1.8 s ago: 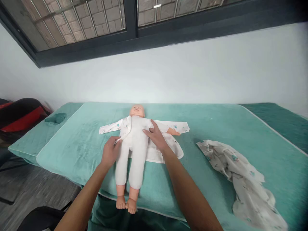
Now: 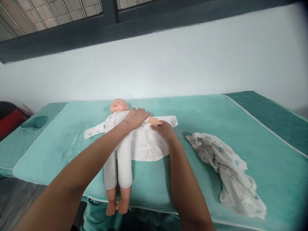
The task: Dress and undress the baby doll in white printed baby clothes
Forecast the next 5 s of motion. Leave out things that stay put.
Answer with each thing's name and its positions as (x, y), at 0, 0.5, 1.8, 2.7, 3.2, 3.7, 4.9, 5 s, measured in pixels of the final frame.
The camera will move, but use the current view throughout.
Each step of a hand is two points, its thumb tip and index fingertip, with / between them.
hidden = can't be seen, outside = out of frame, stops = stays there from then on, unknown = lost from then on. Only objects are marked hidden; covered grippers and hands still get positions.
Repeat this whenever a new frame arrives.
baby doll: (120, 141) (120, 141) (123, 142) (123, 142) (123, 142) (122, 142) (121, 127) (122, 129)
white printed baby shirt: (140, 138) (139, 134) (124, 135) (126, 133) (124, 132) (122, 132) (121, 120) (121, 121)
left hand: (138, 117)/(145, 117) (143, 121)/(143, 114) (103, 132)/(105, 126) (88, 128)/(86, 122) (87, 132)/(84, 124) (104, 135)/(108, 133) (110, 124)/(111, 120) (109, 126)/(111, 122)
right hand: (152, 125)/(157, 126) (164, 115)/(159, 118) (149, 121)/(147, 126) (147, 125)/(148, 127) (141, 133)/(143, 131) (136, 133)/(140, 129) (136, 118)/(136, 117) (137, 122)/(137, 119)

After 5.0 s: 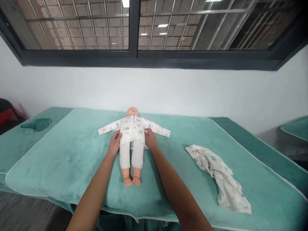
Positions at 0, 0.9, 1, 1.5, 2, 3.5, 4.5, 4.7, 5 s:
baby doll: (132, 136) (132, 150) (132, 150) (132, 150) (132, 150) (132, 150) (132, 150) (132, 150) (137, 140)
white printed baby pants: (220, 172) (216, 175) (199, 170) (120, 180) (80, 204) (105, 188) (130, 191) (133, 186) (134, 174)
left hand: (121, 132)/(121, 129) (117, 152)/(119, 151) (120, 157)/(121, 154) (108, 156)/(109, 152) (87, 147)/(84, 149) (104, 152)/(113, 154) (142, 178)/(143, 175) (141, 175)/(142, 169) (133, 179)/(141, 165)
right hand: (145, 131)/(144, 130) (181, 157)/(181, 156) (167, 152)/(167, 152) (117, 146)/(115, 134) (104, 167)/(111, 153) (117, 177)/(116, 171) (141, 178)/(138, 172) (145, 175)/(143, 172) (145, 161)/(147, 159)

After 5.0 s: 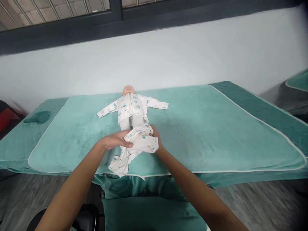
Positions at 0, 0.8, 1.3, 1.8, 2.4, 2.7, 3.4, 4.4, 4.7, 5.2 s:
white printed baby pants: (135, 144) (130, 135) (131, 133) (131, 134) (130, 134) (132, 134) (128, 139) (135, 153) (137, 153) (134, 152)
left hand: (133, 147)/(140, 136) (128, 119)/(126, 118) (129, 119)/(129, 119) (127, 114)/(124, 116) (126, 120)/(123, 120) (126, 123)/(125, 123) (124, 130)/(123, 130) (130, 154)/(128, 152) (136, 153)/(131, 146) (134, 154)/(133, 146)
right hand: (144, 133)/(146, 131) (132, 121)/(132, 120) (130, 113)/(131, 116) (130, 126)/(128, 125) (128, 128)/(125, 127) (128, 124)/(126, 125) (125, 129)/(124, 132) (132, 137)/(128, 139) (132, 139)/(129, 141) (130, 140)/(128, 141)

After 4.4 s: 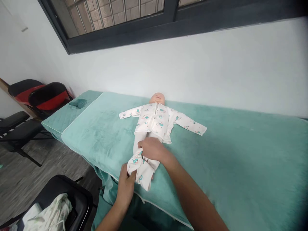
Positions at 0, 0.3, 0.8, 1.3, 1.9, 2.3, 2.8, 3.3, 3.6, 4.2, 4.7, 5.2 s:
white printed baby shirt: (155, 120) (155, 120) (155, 120) (155, 120) (155, 120) (155, 120) (155, 120) (155, 120) (155, 120) (159, 116) (171, 123) (170, 119)
white printed baby pants: (142, 168) (144, 170) (142, 168) (144, 171) (146, 173) (143, 173) (139, 170) (138, 152) (140, 151) (145, 152) stops
left hand: (137, 168)/(136, 164) (142, 171)/(141, 160) (140, 171)/(143, 160) (145, 173)/(145, 165) (145, 174)/(144, 167) (140, 173)/(135, 166) (128, 166)/(127, 161) (130, 138)/(129, 134) (132, 138)/(131, 133) (145, 133)/(145, 125) (125, 120)/(124, 121) (134, 136)/(134, 134)
right hand: (145, 149)/(141, 150) (144, 152)/(140, 152) (141, 152)/(140, 153) (141, 153)/(140, 154) (143, 156)/(142, 158) (142, 155)/(140, 157) (141, 150)/(142, 152) (142, 142)/(140, 144) (141, 141)/(141, 141) (152, 133)/(156, 129) (194, 128)/(194, 134) (165, 142)/(166, 144)

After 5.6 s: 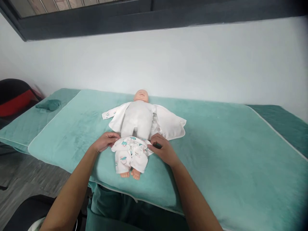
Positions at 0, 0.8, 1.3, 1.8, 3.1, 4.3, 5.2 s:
white printed baby pants: (131, 153) (130, 150) (133, 141) (135, 143) (135, 141) (131, 143) (132, 139)
left hand: (119, 139)/(119, 140) (121, 133)/(119, 135) (125, 116)/(123, 117) (123, 131)/(127, 123) (127, 124)/(124, 123) (124, 122)/(123, 122) (130, 108)/(131, 109)
right hand: (148, 145)/(153, 147) (151, 138)/(151, 138) (152, 117)/(156, 117) (149, 125)/(151, 126) (147, 120)/(153, 118) (146, 120)/(151, 120) (145, 109)/(147, 111)

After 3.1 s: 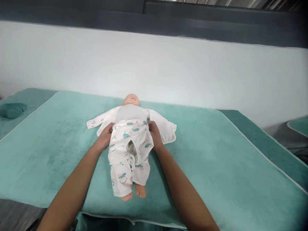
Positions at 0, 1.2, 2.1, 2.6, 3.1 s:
white printed baby pants: (130, 154) (127, 157) (128, 153) (129, 148) (128, 147)
left hand: (120, 134)/(116, 132) (116, 132)/(114, 131) (121, 115)/(122, 116) (120, 108)/(119, 109) (118, 113)/(123, 109)
right hand: (142, 128)/(147, 126) (142, 129)/(146, 129) (139, 116)/(141, 118) (141, 109)/(143, 112) (143, 115)/(140, 111)

